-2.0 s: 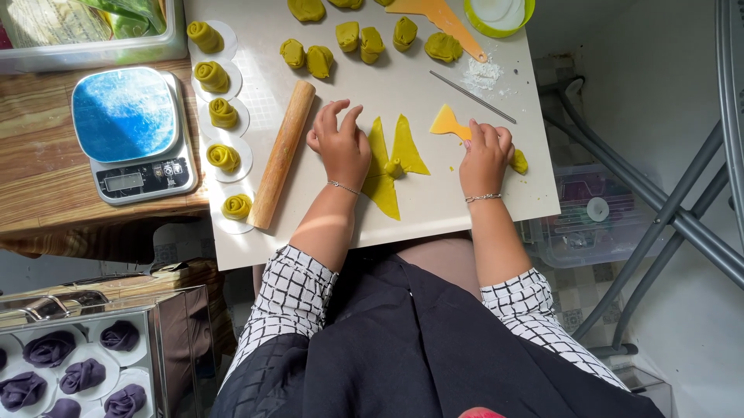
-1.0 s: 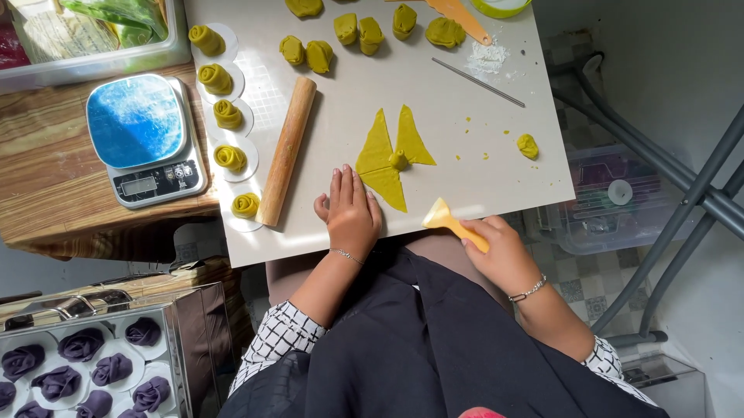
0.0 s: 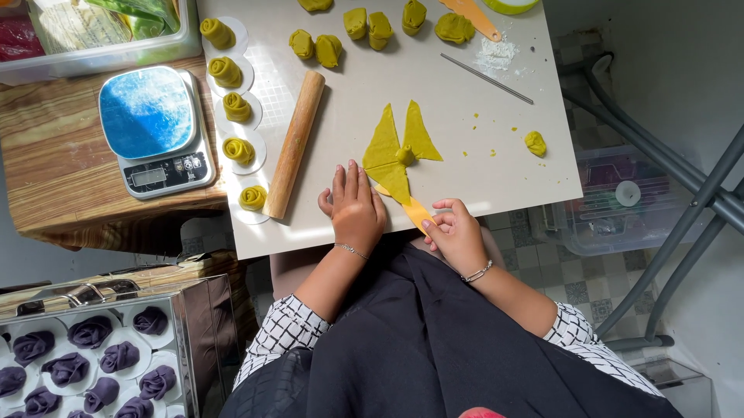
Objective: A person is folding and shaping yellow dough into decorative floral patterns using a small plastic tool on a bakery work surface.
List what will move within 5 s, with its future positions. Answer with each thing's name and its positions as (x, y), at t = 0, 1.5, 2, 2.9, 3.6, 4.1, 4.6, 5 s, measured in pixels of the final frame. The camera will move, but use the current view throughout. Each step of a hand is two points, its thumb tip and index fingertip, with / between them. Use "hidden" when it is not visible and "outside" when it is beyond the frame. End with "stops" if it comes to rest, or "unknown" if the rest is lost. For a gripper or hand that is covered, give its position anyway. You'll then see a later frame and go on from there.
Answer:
small yellow plastic scraper: (412, 208) (417, 213) (422, 228) (493, 144) stops
left hand: (371, 190)/(363, 169) (380, 182)/(391, 170) (371, 182)/(383, 171) (408, 225)/(400, 192) (407, 222)/(396, 190) (401, 220)/(396, 190) (404, 227)/(403, 203) (398, 220)/(394, 194)
right hand: (426, 222)/(436, 205) (426, 228)/(436, 215) (447, 244)/(451, 223) (488, 174)/(500, 156) (483, 170)/(491, 152) (505, 156)/(506, 141) (507, 96)/(506, 95) (511, 112)/(509, 111)

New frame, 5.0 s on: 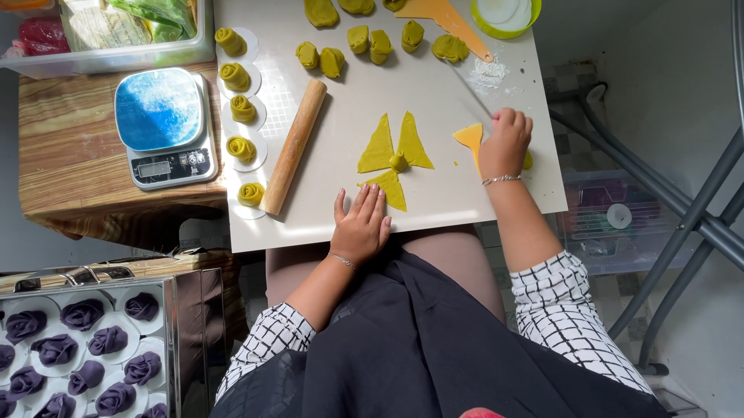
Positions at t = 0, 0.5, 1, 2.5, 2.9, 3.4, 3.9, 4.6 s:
thin metal rod: (479, 100) (418, 164) (421, 166) (454, 173) stops
left hand: (388, 217)/(386, 192) (389, 142)/(383, 123) (400, 148)/(400, 145) (391, 147)/(408, 149) stops
right hand: (500, 123)/(498, 121) (437, 180)/(431, 173) (439, 185)/(427, 176) (493, 176)/(484, 175) (488, 176)/(479, 176) stops

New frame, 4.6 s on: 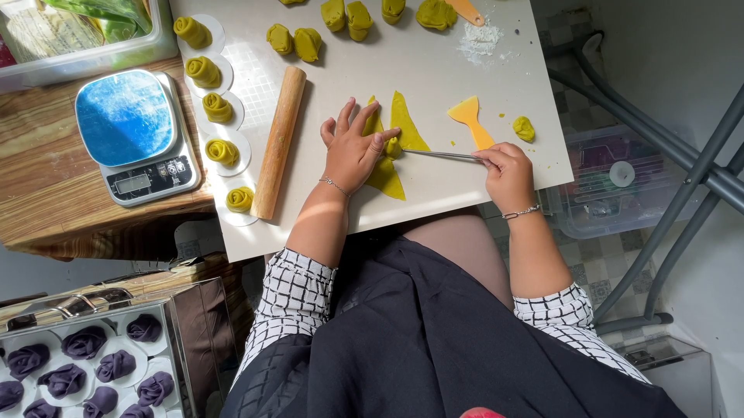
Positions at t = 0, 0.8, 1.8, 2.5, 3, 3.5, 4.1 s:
thin metal rod: (449, 154) (448, 155) (450, 152) (435, 134) (409, 148) stops
left hand: (380, 135)/(399, 133) (380, 135)/(399, 134) (380, 135)/(399, 134) (365, 124)/(374, 114) (382, 133)/(385, 133) (368, 128)/(382, 127) (385, 138)/(387, 125)
right hand: (487, 157)/(475, 156) (486, 158)/(476, 158) (486, 158)/(476, 157) (471, 156)/(462, 149) (433, 161)/(423, 158) stops

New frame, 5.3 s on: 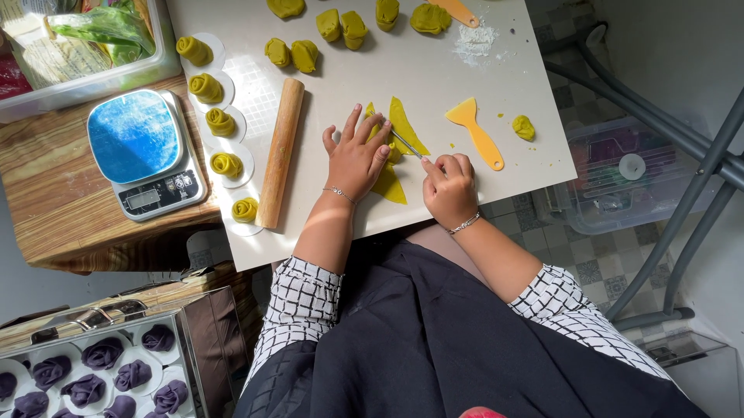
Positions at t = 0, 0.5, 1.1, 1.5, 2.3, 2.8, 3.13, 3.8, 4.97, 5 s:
thin metal rod: (409, 146) (412, 144) (415, 147) (415, 146) (418, 140) (418, 137) (419, 135) (414, 143) (422, 138) (421, 138)
left hand: (387, 146)/(390, 127) (389, 140)/(393, 121) (395, 136)/(391, 124) (399, 142)/(390, 121) (397, 139)/(399, 116) (401, 139)/(396, 112) (398, 133)/(399, 107) (395, 139)/(394, 112) (399, 132)/(403, 108) (399, 132)/(404, 108)

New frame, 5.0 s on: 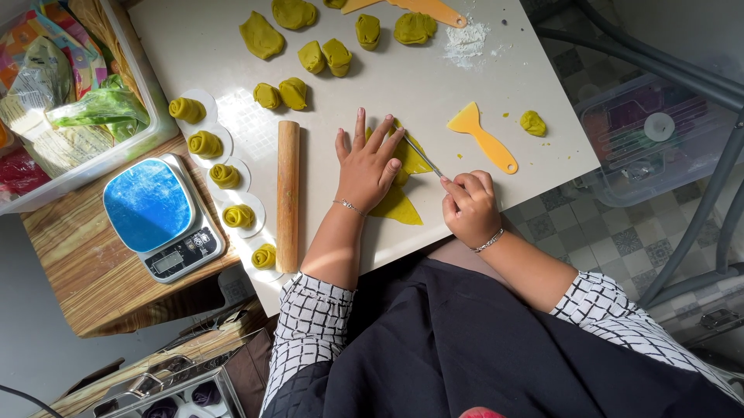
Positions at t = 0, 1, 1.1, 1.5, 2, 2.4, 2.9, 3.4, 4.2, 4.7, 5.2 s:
thin metal rod: (425, 159) (416, 177) (415, 174) (417, 173) (418, 168) (411, 161) (419, 160) (420, 155) (421, 153) (419, 145) (422, 144)
left hand: (401, 160)/(402, 131) (386, 169)/(387, 146) (384, 169)/(386, 148) (397, 178)/(386, 159) (403, 180)/(388, 161) (405, 179)/(390, 155) (403, 174)/(391, 147) (404, 179)/(389, 143) (405, 176)/(394, 140) (406, 168)/(398, 132) (408, 163)/(400, 128)
right hand: (454, 190)/(442, 181) (450, 188)/(435, 182) (450, 188)/(435, 184) (451, 187)/(435, 181) (453, 183)/(437, 175) (452, 182)/(439, 174) (449, 180)/(440, 172) (454, 172)/(445, 165) (452, 172)/(445, 165) (457, 169)/(448, 160) (459, 169)/(450, 157)

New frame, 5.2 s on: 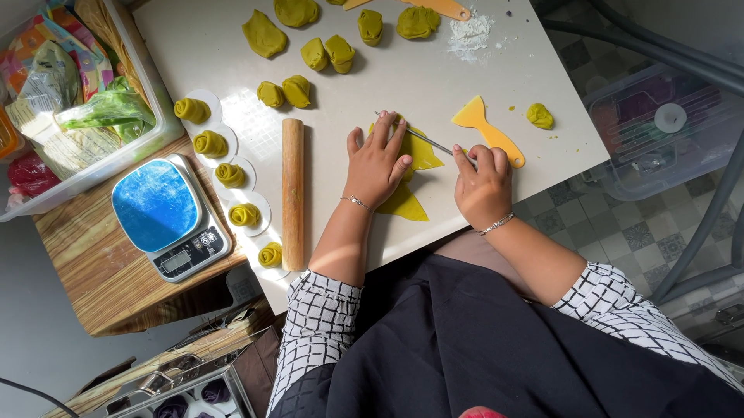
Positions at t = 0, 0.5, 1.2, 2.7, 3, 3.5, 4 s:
thin metal rod: (428, 139) (428, 147) (425, 146) (439, 130) (440, 126) (440, 90) (411, 126)
left hand: (413, 159)/(405, 124) (395, 154)/(398, 119) (402, 163)/(396, 132) (373, 142)/(363, 113) (367, 142)/(362, 122) (367, 143)/(365, 129) (361, 143)/(356, 122)
right hand: (465, 164)/(456, 152) (468, 167)/(456, 156) (464, 167)/(452, 163) (477, 163)/(472, 148) (483, 156)/(479, 142) (468, 147)/(455, 141) (461, 151)/(456, 156)

